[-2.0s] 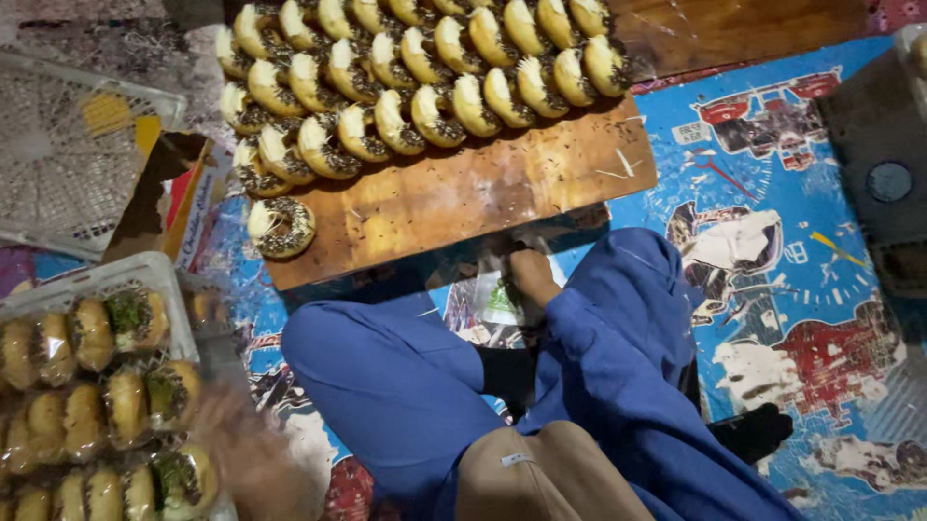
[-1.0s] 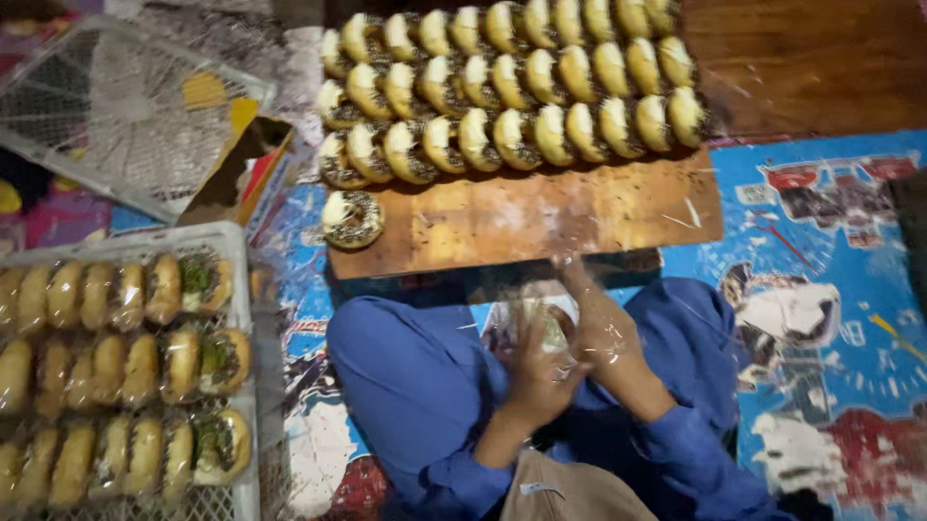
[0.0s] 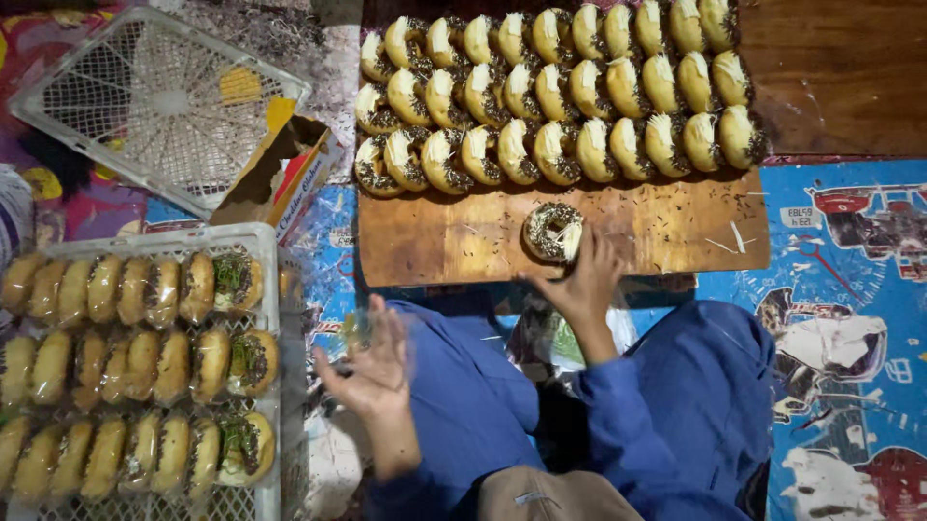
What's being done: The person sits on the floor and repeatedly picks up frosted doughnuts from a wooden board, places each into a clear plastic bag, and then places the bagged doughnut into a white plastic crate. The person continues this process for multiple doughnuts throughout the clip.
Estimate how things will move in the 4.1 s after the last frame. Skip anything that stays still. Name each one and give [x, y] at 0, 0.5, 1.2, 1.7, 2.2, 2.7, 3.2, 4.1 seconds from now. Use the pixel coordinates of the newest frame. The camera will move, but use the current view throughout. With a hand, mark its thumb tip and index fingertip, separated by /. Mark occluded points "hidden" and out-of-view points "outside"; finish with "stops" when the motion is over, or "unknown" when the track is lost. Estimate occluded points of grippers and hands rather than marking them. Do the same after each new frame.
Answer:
frosted doughnut with chocolate sprinkles: [553, 233] [511, 337] [505, 337] [629, 455] [598, 391] [547, 391] [480, 345] [510, 306]
clear plastic bag with green logo: [362, 333] [486, 332] [514, 343] [624, 447] [597, 394] [546, 385] [483, 348] [510, 309]
clear plastic bag with green logo: hidden hidden hidden hidden hidden hidden [580, 330] [562, 329]
left hand: [313, 351]/[347, 312] [417, 334]/[449, 285] [513, 360]/[513, 294] [610, 407]/[597, 396] [605, 433]/[613, 418] [518, 345]/[515, 347] [454, 356]/[449, 359] [566, 389]/[559, 375]
right hand: [532, 271]/[588, 224] [496, 367]/[529, 313] [580, 367]/[574, 346] [645, 410]/[638, 381] [639, 416]/[627, 399] [586, 383]/[586, 365] [558, 328]/[566, 331] [569, 315]/[576, 294]

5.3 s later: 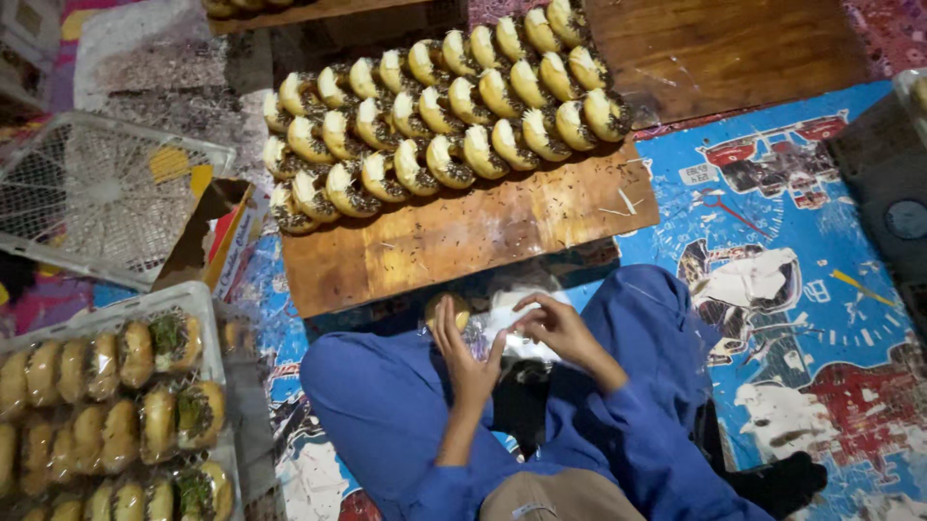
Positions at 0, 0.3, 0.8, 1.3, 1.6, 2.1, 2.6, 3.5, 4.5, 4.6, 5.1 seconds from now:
frosted doughnut with chocolate sprinkles: [607, 114] [607, 114] [607, 114] [607, 114] [627, 119] [584, 214] [477, 322] [547, 429] [479, 391] [440, 370] [440, 326]
clear plastic bag with green logo: [492, 330] [549, 362] [548, 336] [424, 299] [433, 313] [438, 314] [464, 321] [545, 422] [479, 386] [440, 369] [442, 329]
left hand: [501, 335]/[476, 310] [516, 331]/[532, 333] [558, 369]/[573, 345] [405, 281]/[422, 273] [393, 312]/[413, 284] [389, 307]/[413, 274] [420, 331]/[425, 276] [530, 386]/[518, 377] [443, 346]/[436, 345] [398, 363]/[395, 360] [414, 335]/[412, 342]
right hand: [520, 318]/[516, 303] [557, 330]/[561, 309] [538, 364]/[531, 332] [585, 182]/[612, 172] [605, 136]/[677, 103] [563, 241]/[627, 187] [463, 362]/[527, 278] [563, 380]/[548, 336] [516, 384]/[514, 371] [468, 339]/[473, 345] [532, 303]/[536, 295]

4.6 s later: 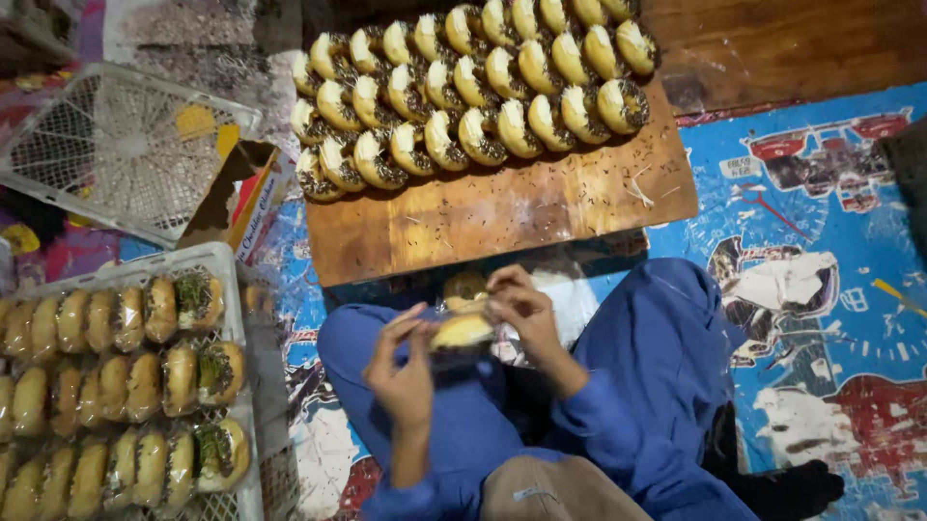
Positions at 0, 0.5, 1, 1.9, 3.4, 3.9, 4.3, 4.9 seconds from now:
frosted doughnut with chocolate sprinkles: [461, 340] [461, 299] [468, 295] stops
frosted doughnut with chocolate sprinkles: [623, 106] [623, 106] [623, 106] [623, 106] [461, 284] [549, 428] [562, 350] [533, 420]
clear plastic bag with green logo: [461, 339] [462, 303] stops
clear plastic bag with green logo: [541, 307] [541, 307] [529, 306] [447, 280] [461, 289] [555, 429] [579, 361] [537, 422]
left hand: [421, 328]/[418, 325] [434, 306]/[432, 313] [503, 315]/[492, 300] [411, 262]/[422, 255] [447, 296]/[469, 255] [544, 355]/[538, 345] [552, 401]/[543, 397] [460, 366]/[457, 357]
right hand: [490, 313]/[494, 319] [553, 284]/[557, 276] [536, 286]/[543, 274] [585, 205]/[589, 191] [501, 329]/[524, 258] [563, 385]/[540, 334] [562, 409]/[562, 387] [610, 405]/[595, 324]

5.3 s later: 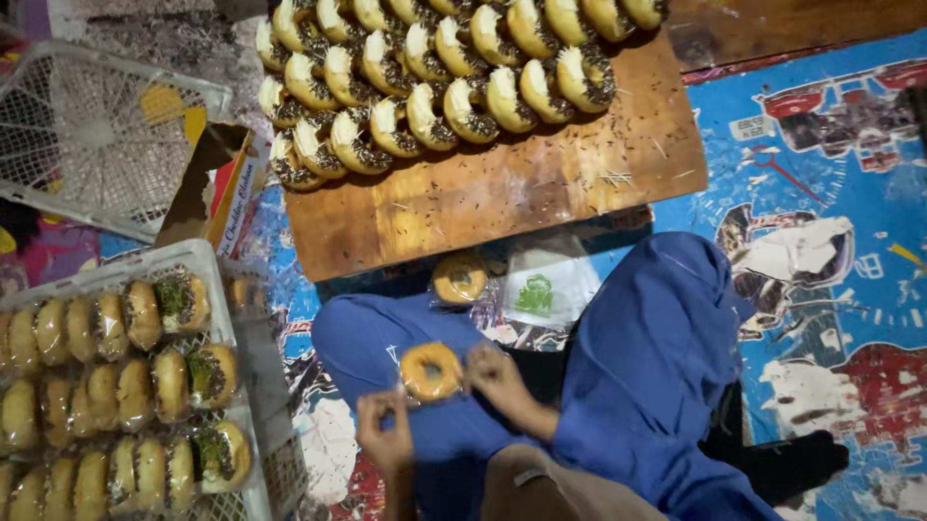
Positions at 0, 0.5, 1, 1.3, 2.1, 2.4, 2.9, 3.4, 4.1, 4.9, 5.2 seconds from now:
frosted doughnut with chocolate sprinkles: [430, 372] [456, 274] [456, 274] [456, 274] [456, 274] [456, 274] [456, 274] [456, 274] [456, 274] hidden hidden
frosted doughnut with chocolate sprinkles: [585, 80] [585, 80] [585, 80] [585, 80] [623, 149] [547, 223] [456, 283] [551, 381] [511, 434] [431, 298] [450, 298]
clear plastic bag with green logo: [432, 375] [456, 277] [456, 277] [456, 277] [456, 277] [456, 277] [456, 277] [456, 277] [456, 277] hidden hidden
clear plastic bag with green logo: [539, 291] [526, 288] [537, 290] [503, 280] [403, 291] [409, 247] [459, 284] [549, 377] [514, 435] [436, 299] [460, 293]
left hand: [403, 387]/[405, 398] [433, 277]/[426, 282] [563, 300]/[568, 286] [451, 274]/[463, 240] [358, 295]/[375, 277] [363, 269]/[398, 227] [444, 291]/[453, 251] [516, 357]/[518, 348] [472, 429]/[467, 407] [428, 304]/[405, 308] [447, 259]/[459, 258]
right hand: [459, 374]/[469, 382] [542, 261]/[548, 252] [555, 320]/[544, 300] [505, 322]/[502, 251] [612, 186]/[674, 121] [544, 260]/[610, 167] [502, 294]/[509, 236] [568, 319]/[551, 292] [678, 330]/[679, 273] [462, 296]/[478, 306] [464, 286]/[466, 274]

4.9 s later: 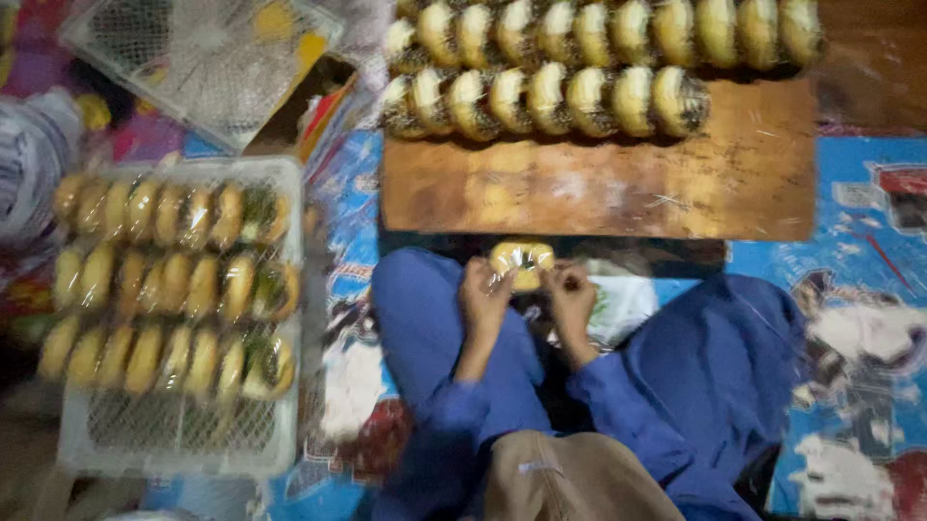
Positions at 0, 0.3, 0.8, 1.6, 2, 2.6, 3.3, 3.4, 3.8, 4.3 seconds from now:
frosted doughnut with chocolate sprinkles: hidden hidden [395, 325] [207, 419] [224, 392] [321, 411] stops
frosted doughnut with chocolate sprinkles: hidden hidden [434, 323] [202, 402] [202, 390] hidden hidden hidden hidden hidden
frosted doughnut with chocolate sprinkles: hidden hidden [437, 343] [162, 411] [171, 395] hidden hidden hidden hidden hidden
frosted doughnut with chocolate sprinkles: [521, 265] [535, 272] [429, 380] [118, 428] [140, 401] hidden hidden hidden hidden hidden
frosted doughnut with chocolate sprinkles: [679, 101] [679, 101] [679, 101] [679, 101] [679, 101] [679, 101] [679, 101] [679, 101] [720, 173] [663, 216]
clear plastic bag with green logo: hidden hidden [395, 322] [207, 419] [224, 392] [321, 411] stops
clear plastic bag with green logo: hidden hidden [434, 323] [202, 402] [202, 390] hidden hidden hidden hidden hidden
clear plastic bag with green logo: hidden hidden [438, 343] [162, 411] [171, 395] hidden hidden hidden hidden hidden
clear plastic bag with green logo: [521, 268] [538, 272] [442, 377] [137, 416] [146, 398] hidden hidden hidden hidden hidden
clear plastic bag with green logo: [611, 308] [611, 308] [611, 308] [611, 308] [611, 308] [591, 305] [603, 281] [525, 236] [494, 253] [517, 211]
left hand: [515, 270]/[492, 265] [551, 233]/[554, 237] [422, 400]/[361, 316] [272, 385]/[151, 382] [263, 392]/[184, 385] [448, 349]/[426, 325] [574, 222]/[588, 215] [512, 194]/[525, 201] [465, 229]/[477, 220] [490, 197]/[515, 185]
right hand: [544, 274]/[555, 289] [545, 266]/[549, 255] [496, 287]/[487, 272] [604, 323]/[579, 317] [621, 311]/[610, 308] [613, 285]/[618, 283] [595, 318]/[617, 260] [664, 192]/[677, 191] [722, 201]/[816, 121] [662, 245]/[778, 179]

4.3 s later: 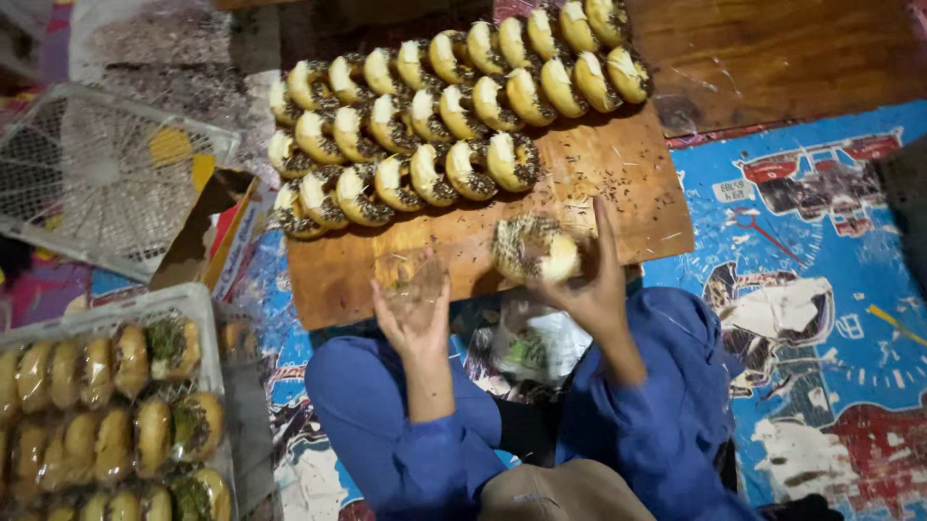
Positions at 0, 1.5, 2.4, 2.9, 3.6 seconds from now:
frosted doughnut with chocolate sprinkles: [535, 250] [530, 383] [445, 368] [464, 317] [464, 314]
clear plastic bag with green logo: [410, 284] [531, 398] [448, 367] [464, 320] [464, 317]
left hand: [374, 282]/[399, 261] [531, 459]/[529, 433] [411, 341]/[409, 345] [449, 325]/[440, 329] [572, 370]/[510, 298]
right hand: [529, 284]/[599, 198] [545, 446]/[540, 416] [485, 341]/[493, 349] [538, 310]/[548, 300] [541, 348]/[548, 284]

